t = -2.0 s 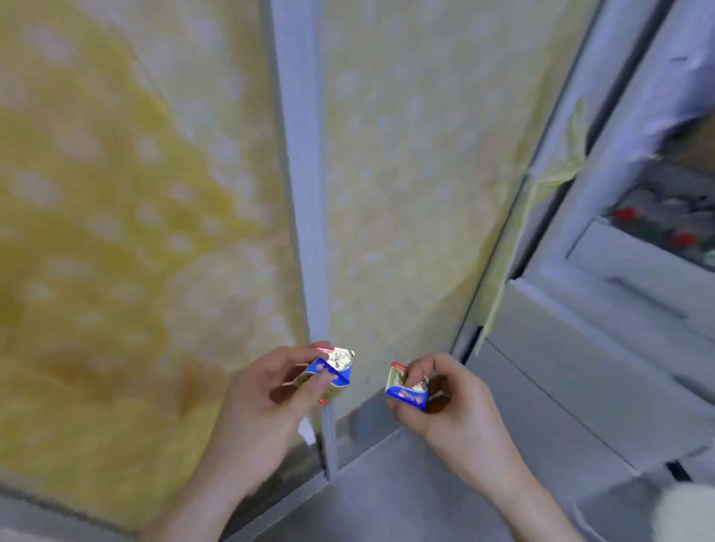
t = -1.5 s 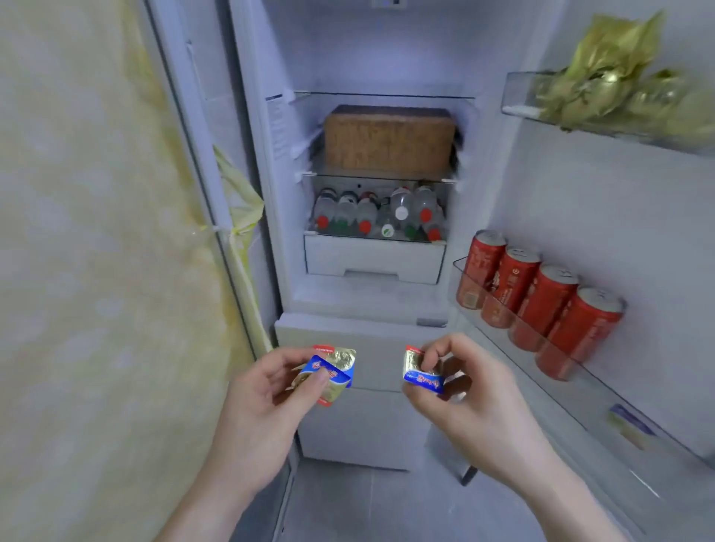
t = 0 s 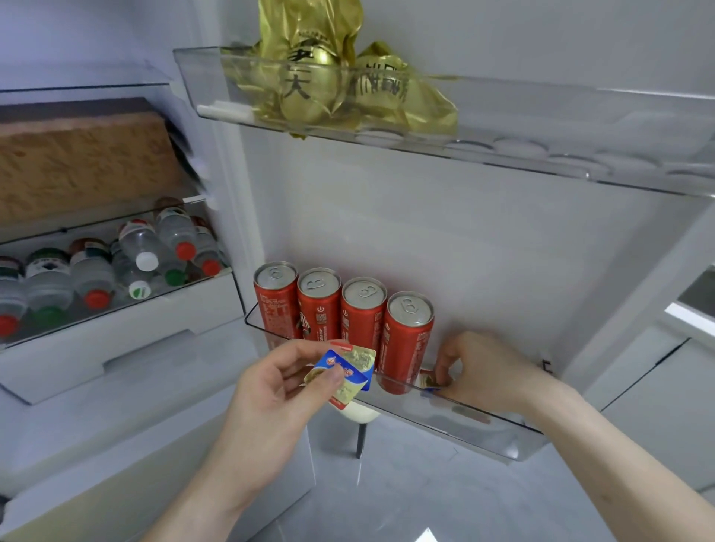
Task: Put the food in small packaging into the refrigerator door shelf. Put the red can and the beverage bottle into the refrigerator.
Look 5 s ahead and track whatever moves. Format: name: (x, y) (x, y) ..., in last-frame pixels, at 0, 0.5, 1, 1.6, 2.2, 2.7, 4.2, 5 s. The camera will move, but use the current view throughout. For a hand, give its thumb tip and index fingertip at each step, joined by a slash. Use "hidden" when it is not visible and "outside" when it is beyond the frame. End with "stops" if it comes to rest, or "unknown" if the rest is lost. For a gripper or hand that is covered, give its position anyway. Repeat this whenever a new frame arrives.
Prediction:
small gold and blue butter packet: (361, 363) (441, 360) (467, 386) (431, 409) (431, 409) (431, 409) hidden hidden
small gold and blue butter packet: (340, 378) (411, 374) (385, 368) (395, 371) (473, 366) (472, 416) hidden hidden
left hand: (345, 371)/(342, 355) (414, 365)/(416, 352) (387, 368)/(392, 354) (381, 365)/(388, 355) (380, 371)/(387, 373) (366, 388)/(382, 374) outside unknown
right hand: (430, 394)/(445, 387) (442, 342)/(436, 326) (471, 371)/(462, 371) (456, 366)/(448, 370) (479, 353)/(468, 355) (477, 392)/(468, 394) (114, 521)/(71, 440) outside

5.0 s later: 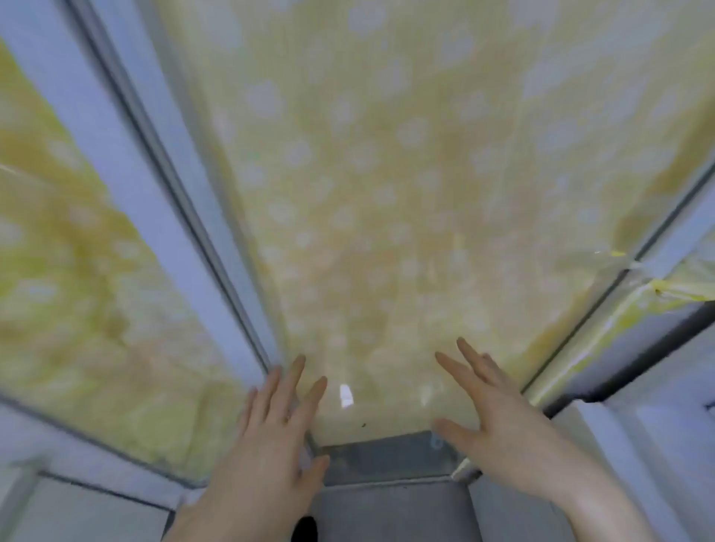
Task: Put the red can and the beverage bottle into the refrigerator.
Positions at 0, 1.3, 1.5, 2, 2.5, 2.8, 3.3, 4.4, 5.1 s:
right hand: (432, 417)/(434, 346) outside outside outside outside outside outside outside outside

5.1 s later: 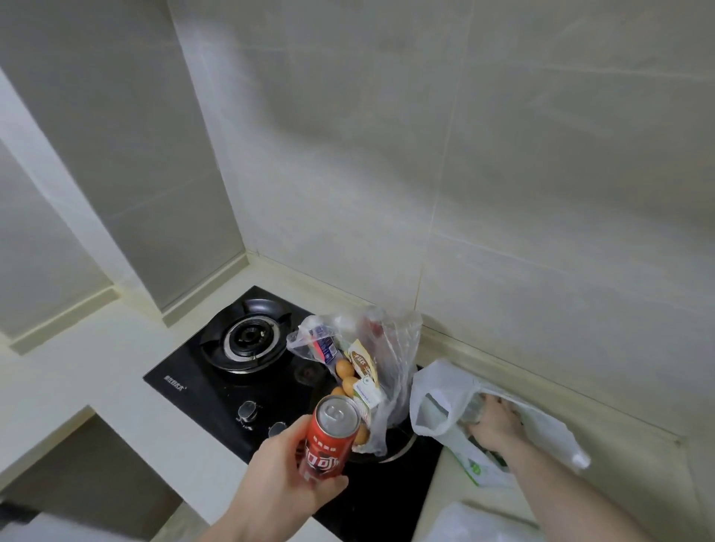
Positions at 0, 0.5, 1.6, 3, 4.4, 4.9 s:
red soda can: (330, 439) (341, 426) (428, 498) hidden hidden hidden
green-capped water bottle: (474, 411) (489, 431) outside hidden hidden hidden
left hand: (351, 488)/(340, 425) (351, 478)/(350, 421) outside/(437, 527) unknown
right hand: (462, 423)/(485, 396) (490, 458)/(486, 413) outside unknown

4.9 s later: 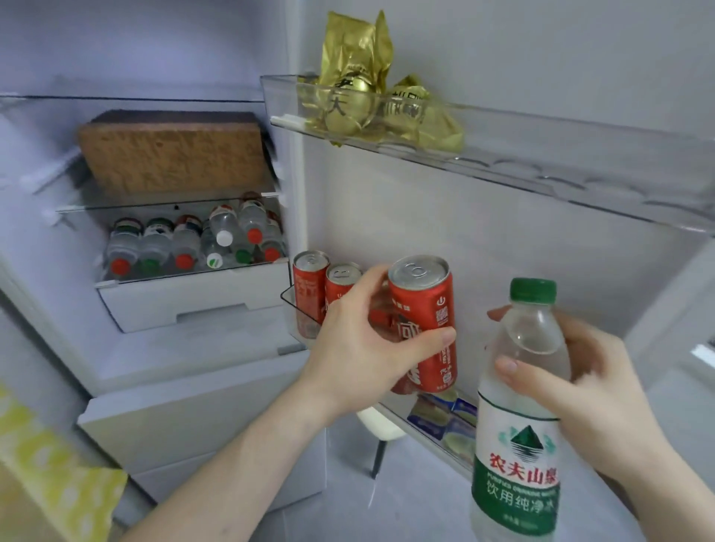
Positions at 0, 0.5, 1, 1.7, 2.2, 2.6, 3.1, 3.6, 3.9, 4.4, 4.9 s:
red soda can: (423, 324) (449, 339) (454, 350) (443, 352) (443, 352) (443, 352) (443, 352) hidden hidden hidden hidden
green-capped water bottle: (522, 413) (526, 427) (535, 429) (501, 429) (266, 347) (155, 312) (149, 251) (173, 231) (186, 220) (182, 217) (175, 218)
left hand: (447, 332)/(419, 285) (481, 359)/(452, 278) (475, 373)/(469, 305) (352, 354)/(360, 294) (192, 342)/(194, 354) (143, 289)/(186, 301) (151, 245)/(123, 225) (173, 216)/(158, 213) (193, 207)/(180, 214) (187, 212)/(177, 206) (123, 300)/(112, 270)
right hand: (503, 372)/(494, 318) (505, 382)/(498, 343) (517, 389)/(496, 339) (464, 390)/(458, 340) (229, 349)/(242, 303) (137, 330)/(119, 286) (160, 304)/(157, 249) (188, 275)/(183, 233) (192, 272)/(195, 237) (194, 276)/(212, 235) (182, 306)/(197, 265)

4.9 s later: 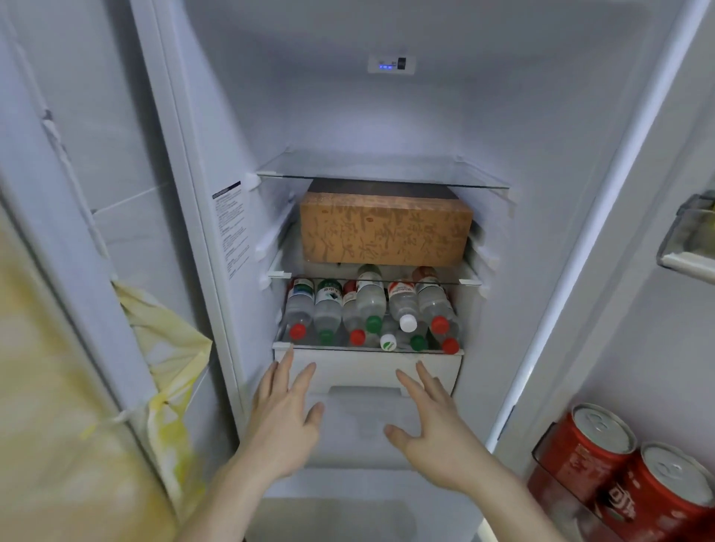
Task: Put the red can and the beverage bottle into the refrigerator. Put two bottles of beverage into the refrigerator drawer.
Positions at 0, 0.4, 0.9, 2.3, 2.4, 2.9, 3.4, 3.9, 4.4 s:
left hand: (320, 394)/(310, 353) (242, 541)/(241, 467) outside unknown
right hand: (384, 422)/(397, 365) (306, 509)/(300, 439) outside unknown

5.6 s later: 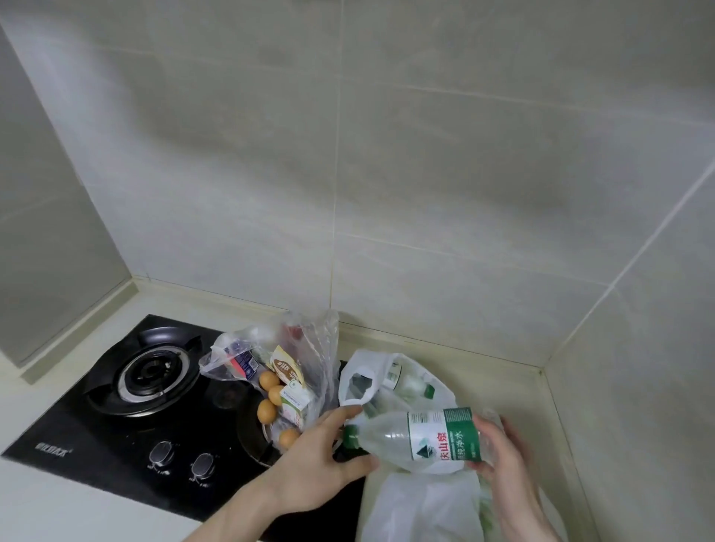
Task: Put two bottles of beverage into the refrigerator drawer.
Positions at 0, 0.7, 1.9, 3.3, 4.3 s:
green-capped water bottle: (419, 437) (300, 451) (311, 446) hidden hidden
green-capped water bottle: (402, 380) (398, 381) (423, 402) hidden hidden
left hand: (379, 461)/(366, 410) (307, 437)/(308, 410) (319, 434)/(319, 402) unknown
right hand: (469, 424)/(465, 417) (400, 399)/(415, 370) (426, 384)/(440, 378) unknown

